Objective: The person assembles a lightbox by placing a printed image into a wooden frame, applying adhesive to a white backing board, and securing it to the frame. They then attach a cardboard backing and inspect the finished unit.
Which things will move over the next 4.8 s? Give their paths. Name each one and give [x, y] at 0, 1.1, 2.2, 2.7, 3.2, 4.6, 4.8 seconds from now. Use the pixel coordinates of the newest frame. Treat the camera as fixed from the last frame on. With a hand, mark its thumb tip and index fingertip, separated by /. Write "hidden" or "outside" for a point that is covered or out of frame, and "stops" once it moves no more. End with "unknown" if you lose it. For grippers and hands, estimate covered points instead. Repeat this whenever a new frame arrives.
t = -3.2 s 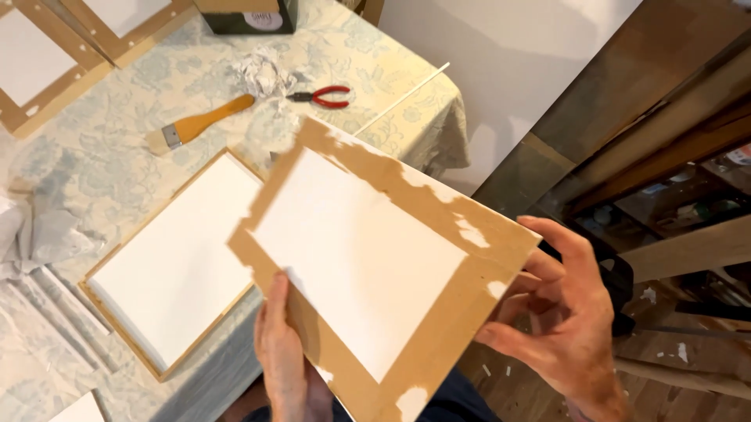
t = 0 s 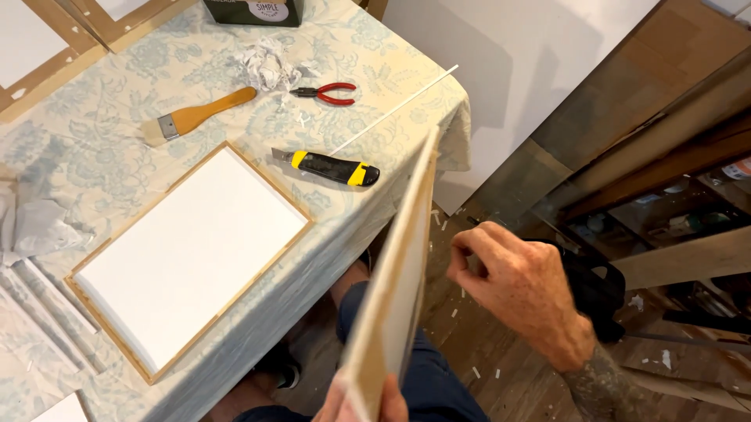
white backing board with brown tape border: [393, 281] [350, 301] [380, 316] [422, 330] [417, 321] [438, 321] [435, 317]
left hand: [392, 376]/[353, 366] [293, 343]/[290, 329] [324, 347]/[322, 349] [375, 364]/[361, 335] [385, 349]/[368, 331] [413, 349]/[394, 338] [415, 344]/[403, 335]
right hand: [463, 247]/[460, 254] [474, 281]/[471, 265] [548, 247]/[556, 245] [506, 226]/[509, 221] [489, 290]/[482, 277] [488, 239]/[486, 239] [511, 247]/[500, 251]

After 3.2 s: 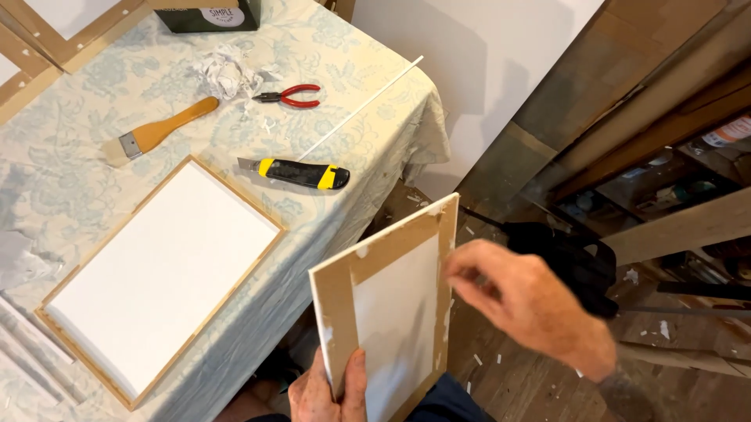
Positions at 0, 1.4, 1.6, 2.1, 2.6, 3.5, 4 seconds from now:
white backing board with brown tape border: [390, 322] [409, 321] [411, 316] [392, 318] [401, 318] [386, 322] [382, 332]
left hand: [358, 354]/[342, 338] [388, 352]/[369, 342] [392, 346]/[380, 338] [367, 342]/[353, 335] [376, 347]/[361, 336] [360, 346]/[345, 338] [352, 352]/[340, 336]
right hand: [454, 286]/[446, 274] [451, 234]/[450, 234] [473, 240]/[463, 245] [476, 257]/[477, 239] [488, 214]/[482, 226] [478, 257]/[474, 255] [427, 228]/[427, 212]

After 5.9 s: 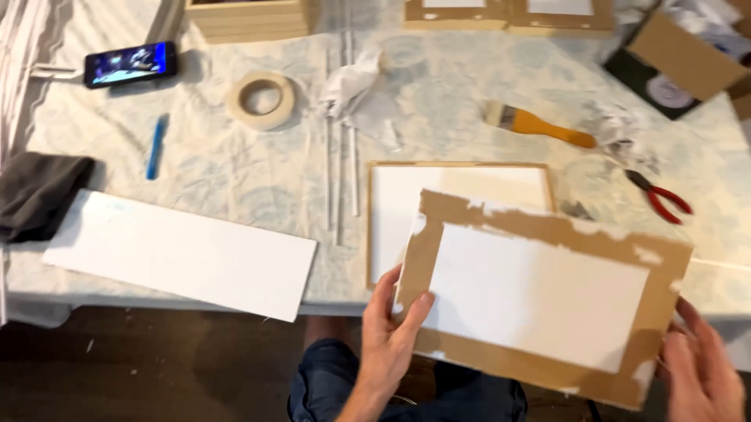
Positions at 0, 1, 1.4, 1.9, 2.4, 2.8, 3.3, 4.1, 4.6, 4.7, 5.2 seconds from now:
white backing board with brown tape border: [540, 295] [472, 215] [472, 217] [467, 220] [462, 220] [462, 217] [466, 216] [465, 223] [478, 211] [468, 207] [407, 152]
wooden frame with figure print: [452, 217] [452, 217] [452, 217] [452, 217] [452, 217] [452, 217] [452, 217] [462, 225] [479, 215] [472, 210] [424, 162]
left hand: [429, 301]/[410, 269] [422, 275]/[386, 212] [423, 279]/[385, 215] [422, 277]/[384, 216] [422, 280]/[387, 216] [420, 278]/[388, 217] [464, 299]/[466, 235] [472, 289]/[487, 250] [460, 270]/[482, 247] [444, 271]/[466, 251] [368, 248]/[366, 189]
right hand: [680, 322]/[674, 302] [562, 217]/[570, 194] [560, 221]/[569, 197] [546, 224]/[559, 201] [539, 223]/[556, 196] [537, 222]/[549, 192] [552, 231]/[562, 203] [543, 233]/[562, 219] [622, 213]/[611, 192] [645, 187]/[607, 181] [430, 93]/[420, 102]

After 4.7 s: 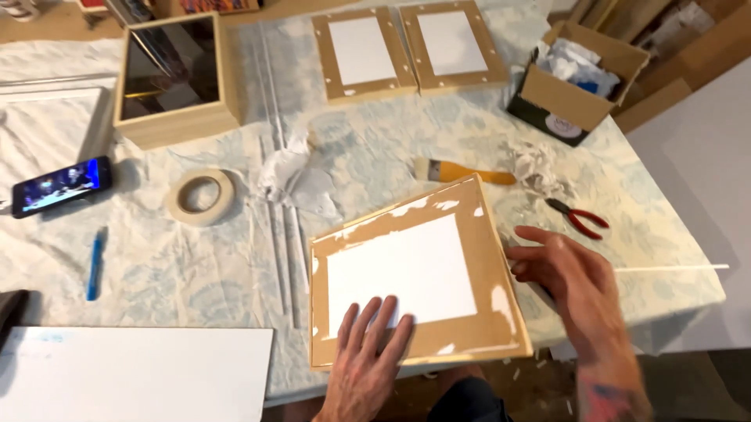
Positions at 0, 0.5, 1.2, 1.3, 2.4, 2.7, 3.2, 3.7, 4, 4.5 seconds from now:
white backing board with brown tape border: [401, 277] [332, 241] hidden hidden hidden hidden hidden hidden hidden hidden
wooden frame with figure print: [408, 277] [350, 243] [375, 290] [379, 295] [373, 307] [368, 306] [362, 301] [367, 297] [374, 295] [377, 297]
left hand: [393, 343]/[408, 319] [311, 341]/[297, 288] [284, 334]/[301, 314] [286, 339]/[304, 317] [280, 372]/[292, 335] [273, 381]/[287, 343] [268, 374]/[282, 332] [274, 356]/[285, 314] [280, 360]/[294, 329] [280, 365]/[297, 320]
right hand: [543, 234]/[516, 230] [344, 183]/[338, 190] [480, 250]/[466, 285] [490, 257]/[478, 296] [520, 283]/[490, 307] [515, 279]/[486, 304] [504, 267]/[478, 298] [492, 253]/[469, 280] [501, 250]/[474, 277] [507, 252]/[481, 281]

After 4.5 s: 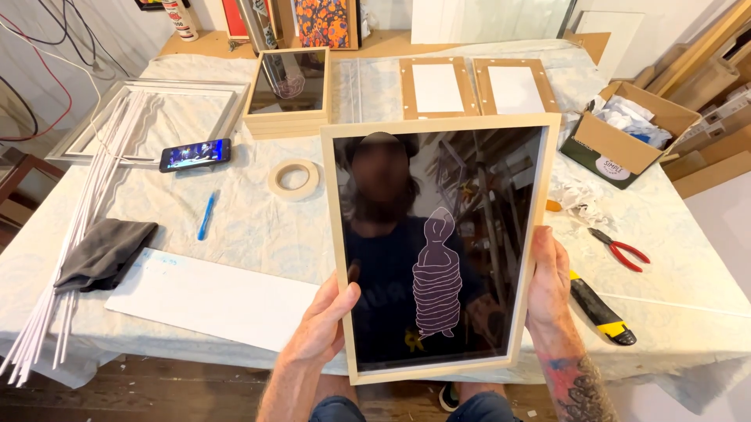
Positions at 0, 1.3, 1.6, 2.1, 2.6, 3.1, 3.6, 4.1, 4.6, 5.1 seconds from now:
wooden frame with figure print: [437, 252] [433, 264] [428, 268] [428, 270] [430, 274] [427, 277] [433, 274] stops
left hand: [355, 287]/[368, 263] [338, 276]/[365, 268] [336, 277]/[363, 261] [320, 264]/[359, 262] [324, 257]/[373, 257] [327, 256]/[352, 250] [327, 259]/[371, 254] [328, 261]/[377, 257] [325, 268]/[338, 257] [335, 259]/[384, 254]
right hand: [548, 231]/[523, 255] [544, 245]/[508, 249] [539, 245]/[503, 244] [530, 246]/[507, 259] [521, 242]/[511, 271] [524, 237]/[512, 268] [527, 251]/[495, 250] [528, 268]/[498, 260] [532, 245]/[507, 265] [530, 251]/[498, 247]

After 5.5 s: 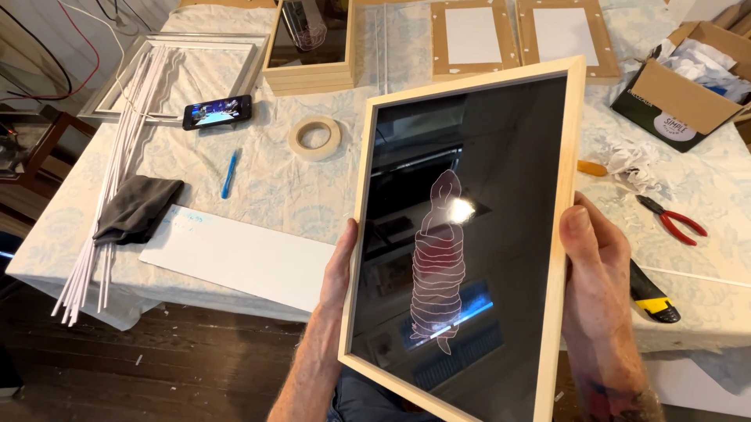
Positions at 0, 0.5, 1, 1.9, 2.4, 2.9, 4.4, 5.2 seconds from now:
wooden frame with figure print: [458, 246] [455, 248] [462, 244] [467, 236] [471, 235] [468, 235] [465, 256] [462, 267]
left hand: [354, 221]/[403, 213] [352, 225]/[371, 213] [353, 229]/[359, 218] [345, 229]/[361, 217] [341, 228]/[381, 217] [342, 230]/[389, 220] [340, 243]/[386, 241] [343, 246]/[383, 246]
right hand: [570, 209]/[530, 207] [574, 193]/[566, 249] [582, 190]/[565, 244] [593, 205]/[596, 270] [600, 228]/[596, 286] [588, 239]/[595, 299] [574, 317]/[577, 338] [575, 334]/[576, 353]

